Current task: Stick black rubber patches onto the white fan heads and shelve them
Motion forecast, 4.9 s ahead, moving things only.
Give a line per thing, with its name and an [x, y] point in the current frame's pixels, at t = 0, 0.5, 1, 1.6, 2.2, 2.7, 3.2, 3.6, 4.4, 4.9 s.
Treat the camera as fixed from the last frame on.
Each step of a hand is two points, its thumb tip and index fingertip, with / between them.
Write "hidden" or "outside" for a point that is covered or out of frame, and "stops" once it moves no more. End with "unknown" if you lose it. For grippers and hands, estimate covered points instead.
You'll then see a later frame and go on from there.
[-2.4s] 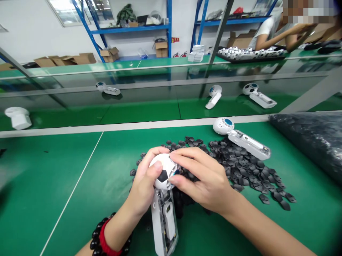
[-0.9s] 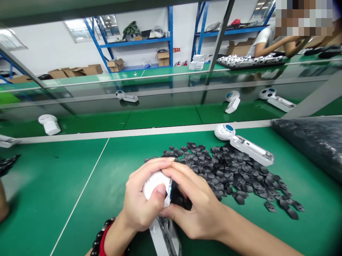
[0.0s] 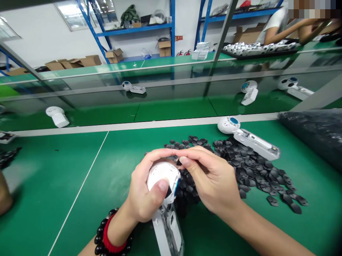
white soccer-ball fan: [166, 205] [163, 206] [163, 207] [163, 206] [161, 193] [195, 121] [207, 94] stops
white soccer-ball fan: [134, 88] [134, 88] [134, 88] [134, 88] [134, 88] [134, 88] [123, 68] [129, 152] [146, 202] [146, 199]
black pentagon rubber patch: [179, 161] [166, 167] [165, 169] hidden hidden hidden hidden hidden hidden hidden
left hand: [168, 174]/[174, 152] [164, 179]/[171, 155] [163, 180]/[172, 153] [163, 180]/[173, 155] [148, 151]/[160, 143] [139, 140]/[142, 137] [132, 139]/[137, 136] [102, 129]/[114, 129] [154, 158]/[166, 155] [156, 162]/[167, 156]
right hand: [182, 156]/[170, 158] [168, 203]/[165, 170] [167, 200]/[163, 168] [165, 194]/[159, 164] [149, 202]/[150, 151] unknown

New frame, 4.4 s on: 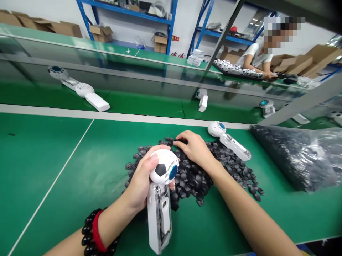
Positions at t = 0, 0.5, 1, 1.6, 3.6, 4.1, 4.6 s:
white soccer-ball fan: [161, 196] hidden hidden hidden [159, 76] stops
white soccer-ball fan: [92, 97] [92, 97] [92, 97] [92, 97] [141, 167] [149, 177] [159, 190]
white soccer-ball fan: [229, 140] [229, 140] [229, 140] [229, 140] hidden [149, 111] [17, 131]
black pentagon rubber patch: hidden [184, 139] [169, 155] hidden hidden hidden hidden
left hand: [162, 152]/[168, 151] [165, 156]/[170, 151] [161, 159]/[168, 148] [155, 157]/[168, 146] [131, 158]/[151, 160] unknown
right hand: [175, 141]/[174, 141] [183, 141]/[183, 142] [179, 158]/[167, 160] [157, 192]/[157, 160] unknown

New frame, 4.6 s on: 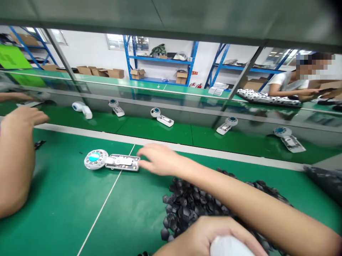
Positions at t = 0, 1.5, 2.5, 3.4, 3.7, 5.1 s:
white soccer-ball fan: [230, 247] [214, 251] [210, 251] [203, 255] [200, 254] [251, 131]
white soccer-ball fan: [162, 117] [162, 117] [162, 117] [162, 117] [162, 117] [178, 165]
white soccer-ball fan: [112, 161] [148, 165] [148, 165] [148, 165] hidden hidden
left hand: outside/[262, 251] [210, 185]/[216, 189] [208, 185]/[209, 182] [204, 198]/[223, 197] [203, 196]/[217, 198] [161, 147]/[169, 144]
right hand: [141, 167]/[142, 162] [222, 186]/[219, 188] [230, 199]/[214, 195] outside/[213, 211] outside/[213, 207] [196, 180]/[192, 170]

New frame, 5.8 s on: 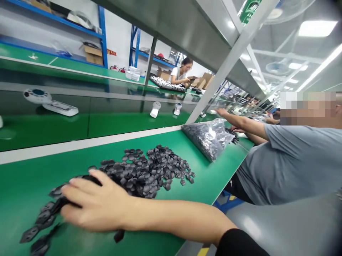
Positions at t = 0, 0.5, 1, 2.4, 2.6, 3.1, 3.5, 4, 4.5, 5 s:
white soccer-ball fan: [1, 227] [34, 253] [46, 225] [35, 183] [129, 120] [165, 114] stops
white soccer-ball fan: [51, 102] [51, 102] [51, 102] [51, 102] [51, 102] [101, 104] outside [60, 224] [63, 231] [67, 227]
black pentagon rubber patch: hidden [110, 163] [96, 184] hidden hidden hidden hidden hidden hidden hidden
right hand: [76, 203]/[78, 207] [110, 161]/[105, 164] [96, 179]/[86, 181] [84, 226]/[81, 165] [129, 135]/[131, 124] [104, 112]/[108, 110] [76, 187]/[71, 172] [112, 175]/[110, 177] [103, 174]/[97, 170] [95, 184]/[95, 171]

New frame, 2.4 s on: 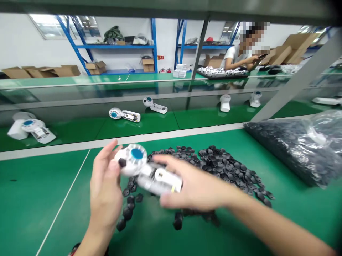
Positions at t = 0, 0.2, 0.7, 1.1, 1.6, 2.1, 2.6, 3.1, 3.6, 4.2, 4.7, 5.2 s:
white soccer-ball fan: [147, 171] [183, 116] [228, 107] stops
white soccer-ball fan: [154, 105] [154, 105] [159, 102] [115, 160] [145, 195] [150, 200] [153, 199] [152, 198] [152, 197] [149, 200] [148, 208] [143, 148]
black pentagon rubber patch: hidden hidden hidden hidden hidden [171, 167] [171, 170] [169, 171] [166, 175] hidden hidden hidden
left hand: [114, 156]/[114, 143] [126, 158]/[125, 146] [140, 169]/[144, 169] unknown
right hand: [159, 204]/[151, 154] [182, 131]/[183, 120] [160, 110]/[162, 107] [151, 171]/[146, 158] [171, 166]/[168, 167] [170, 166]/[165, 161] [166, 174]/[164, 162] [168, 168]/[165, 166] [163, 175]/[162, 170] [149, 212]/[154, 170] [140, 223]/[147, 180] [152, 179]/[146, 155]

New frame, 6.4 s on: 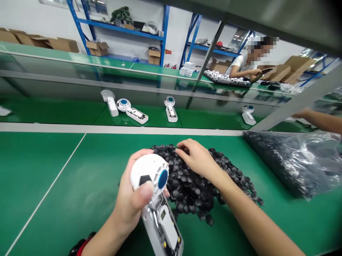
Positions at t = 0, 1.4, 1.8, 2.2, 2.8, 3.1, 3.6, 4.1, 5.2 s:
white soccer-ball fan: hidden [175, 190] [170, 185] [172, 207] [173, 165] [193, 103] [220, 117] stops
white soccer-ball fan: [132, 111] [132, 111] [132, 111] [132, 111] [132, 111] [132, 111] [158, 123] [156, 198] [165, 205]
black pentagon rubber patch: hidden [174, 166] [162, 164] hidden hidden hidden hidden hidden hidden
left hand: [155, 181]/[149, 153] [172, 181]/[167, 163] [163, 174]/[163, 157] [156, 193]/[169, 171] unknown
right hand: [177, 148]/[176, 148] [179, 172]/[172, 167] [160, 196]/[161, 166] [153, 213]/[146, 186] [164, 190]/[160, 152] [186, 112]/[188, 106] [170, 135]/[167, 122] [173, 156]/[172, 158] [166, 157]/[167, 161]

